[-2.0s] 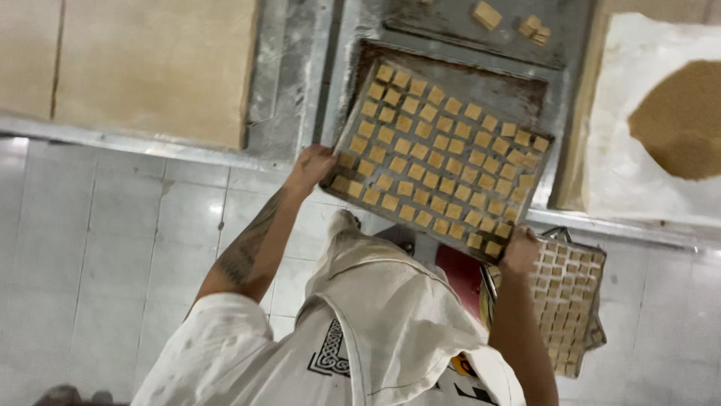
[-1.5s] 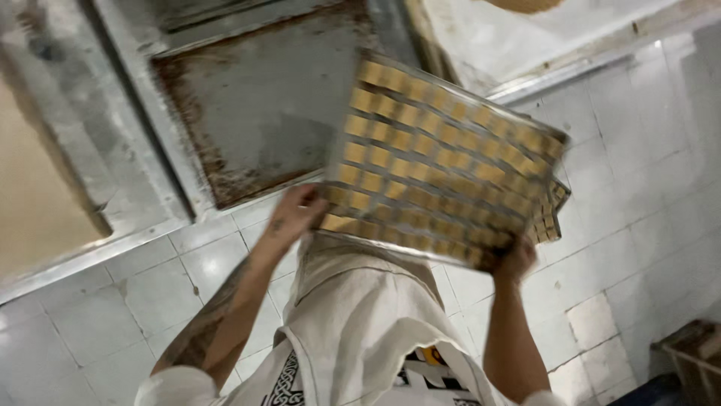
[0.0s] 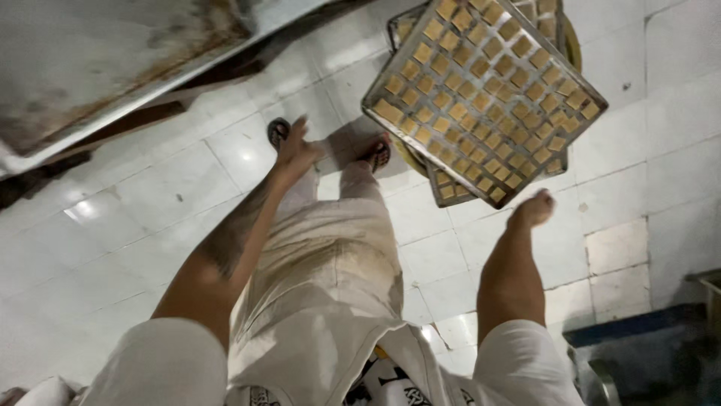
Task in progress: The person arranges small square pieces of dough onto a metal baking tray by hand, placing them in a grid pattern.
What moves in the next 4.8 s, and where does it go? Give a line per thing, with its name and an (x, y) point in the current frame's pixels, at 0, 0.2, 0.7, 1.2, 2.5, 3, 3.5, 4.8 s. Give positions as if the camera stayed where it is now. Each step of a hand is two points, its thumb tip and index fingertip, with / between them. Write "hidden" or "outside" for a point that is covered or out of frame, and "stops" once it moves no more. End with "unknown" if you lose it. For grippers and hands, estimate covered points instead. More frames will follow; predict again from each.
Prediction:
oblong stack of dough pieces: outside outside outside outside outside outside outside (131, 111)
left hand: (319, 153)/(302, 122) (245, 197)/(226, 175) (196, 163)/(192, 145) (18, 14)/outside outside outside outside (140, 81)/(125, 61)
right hand: (550, 186)/(545, 185) (540, 181)/(538, 182) (365, 104)/(370, 92) outside outside outside outside (158, 56)/(144, 31)

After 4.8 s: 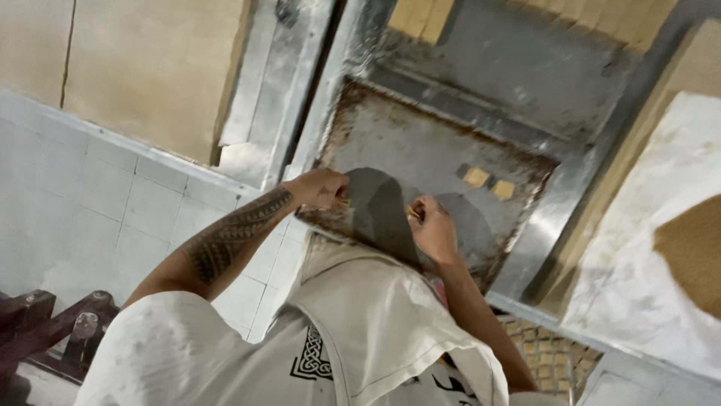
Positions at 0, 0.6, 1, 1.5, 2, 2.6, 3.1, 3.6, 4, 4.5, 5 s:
oblong stack of dough pieces: (341, 201) (387, 186) (396, 179) (396, 177) (394, 175) (391, 172) (398, 169) (396, 172) (387, 168) (370, 164) (370, 164)
left hand: (349, 185)/(354, 172) (379, 193)/(385, 176) (388, 178)/(387, 174) (360, 179)/(353, 179) (393, 213)/(390, 203) (380, 216)/(386, 195) (388, 175)/(393, 167) (387, 165)/(385, 162) (383, 174)/(378, 175) (390, 224)/(399, 200) (379, 217)/(387, 194)
right hand: (409, 215)/(417, 203) (412, 216)/(421, 209) (377, 210)/(382, 202) (379, 212)/(382, 191) (410, 177)/(412, 170) (400, 221)/(411, 200) (412, 177)/(411, 162) (405, 181)/(409, 164) (409, 165)/(417, 163) (410, 225)/(420, 208) (397, 224)/(404, 201)

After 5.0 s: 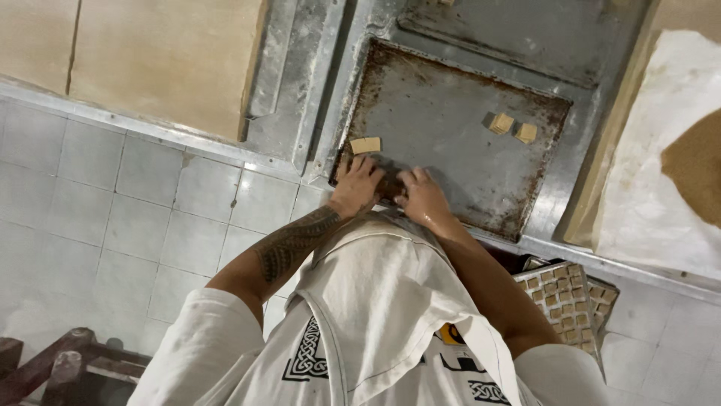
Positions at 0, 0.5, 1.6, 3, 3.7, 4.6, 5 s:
oblong stack of dough pieces: (365, 144) (379, 149) (375, 155) (377, 148) (373, 148) hidden hidden
left hand: (380, 196)/(386, 171) (370, 157)/(376, 141) (434, 194)/(434, 189) (360, 154)/(366, 142) (369, 153)/(365, 144) (415, 218)/(422, 198) (429, 208)/(428, 187)
right hand: (399, 201)/(403, 177) (392, 161)/(388, 141) (462, 211)/(460, 207) (390, 154)/(388, 137) (388, 152)/(386, 140) (440, 226)/(445, 204) (471, 184)/(472, 176)

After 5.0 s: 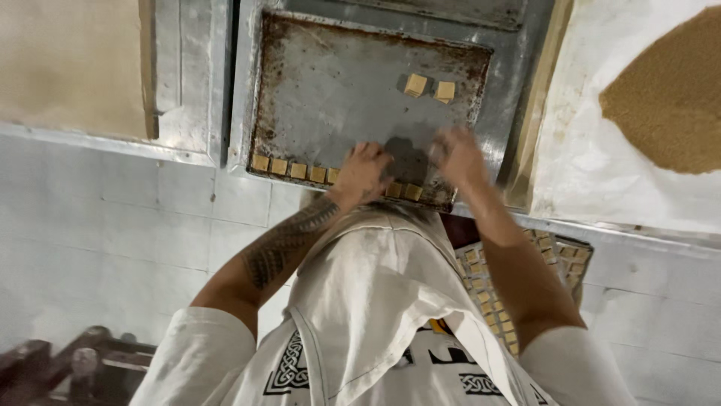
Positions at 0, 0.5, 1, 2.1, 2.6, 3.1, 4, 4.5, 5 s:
small stack of dough squares: (445, 90) (453, 114) (457, 109) (443, 99) (441, 112) (441, 112) (420, 142) (413, 144) (416, 169)
left hand: (391, 183)/(389, 161) (380, 175)/(381, 164) (416, 210)/(424, 188) (389, 181)/(387, 165) (366, 182)/(366, 170) (360, 187)/(358, 177) (302, 177)/(299, 163) (322, 178)/(320, 169) (404, 183)/(409, 158)
right hand: (433, 153)/(435, 143) (466, 108)/(468, 102) (449, 205)/(446, 202) (443, 104)/(450, 86) (438, 187)/(438, 183) (438, 189)/(445, 168) (414, 141)/(419, 130) (413, 155)/(421, 124) (435, 186)/(443, 163)

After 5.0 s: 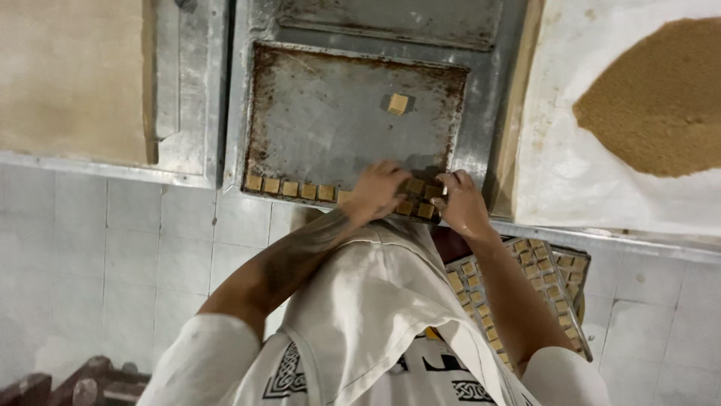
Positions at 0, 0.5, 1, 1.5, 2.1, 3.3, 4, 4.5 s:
small stack of dough squares: (398, 104) (398, 104) (433, 111) (428, 116) (428, 116) (419, 126) (402, 119) (402, 119)
small stack of dough squares: (415, 186) hidden hidden hidden hidden (399, 177) stops
left hand: (403, 200)/(407, 176) (410, 197)/(412, 173) (380, 188)/(376, 179) (348, 157)/(347, 153) (420, 181)/(427, 167) (393, 168)/(391, 155) (398, 161)/(407, 159) (379, 159)/(371, 154)
right hand: (434, 202)/(441, 179) (436, 178)/(441, 165) (436, 113)/(453, 93) (424, 156)/(434, 145) (441, 202)/(444, 185) (424, 137)/(430, 119) (415, 168)/(418, 164) (413, 153)/(420, 149)

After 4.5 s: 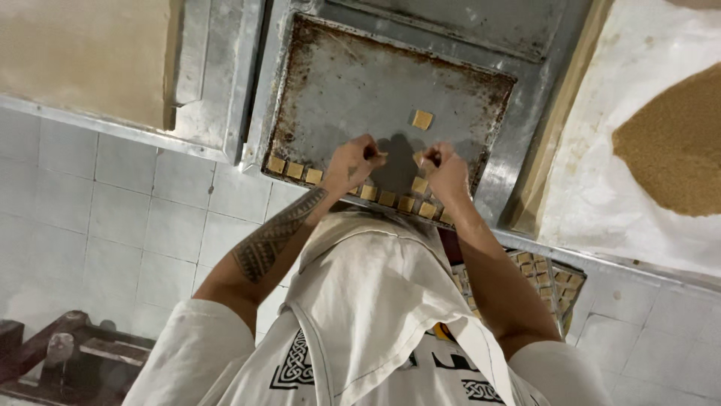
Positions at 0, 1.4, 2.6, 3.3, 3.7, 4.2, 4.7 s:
small stack of dough squares: (422, 120) (419, 119) (409, 121) (391, 135) hidden hidden hidden
left hand: (386, 159)/(378, 152) (399, 151)/(394, 141) (357, 161)/(367, 144) (397, 132)/(390, 131) (375, 145)/(373, 138) (380, 157)/(392, 137) (384, 149)/(393, 127)
right hand: (420, 158)/(427, 154) (429, 123)/(435, 113) (417, 134)/(424, 120) (407, 128)/(408, 133) (407, 149)/(410, 143) (415, 165)/(419, 143) (418, 147)/(427, 127)

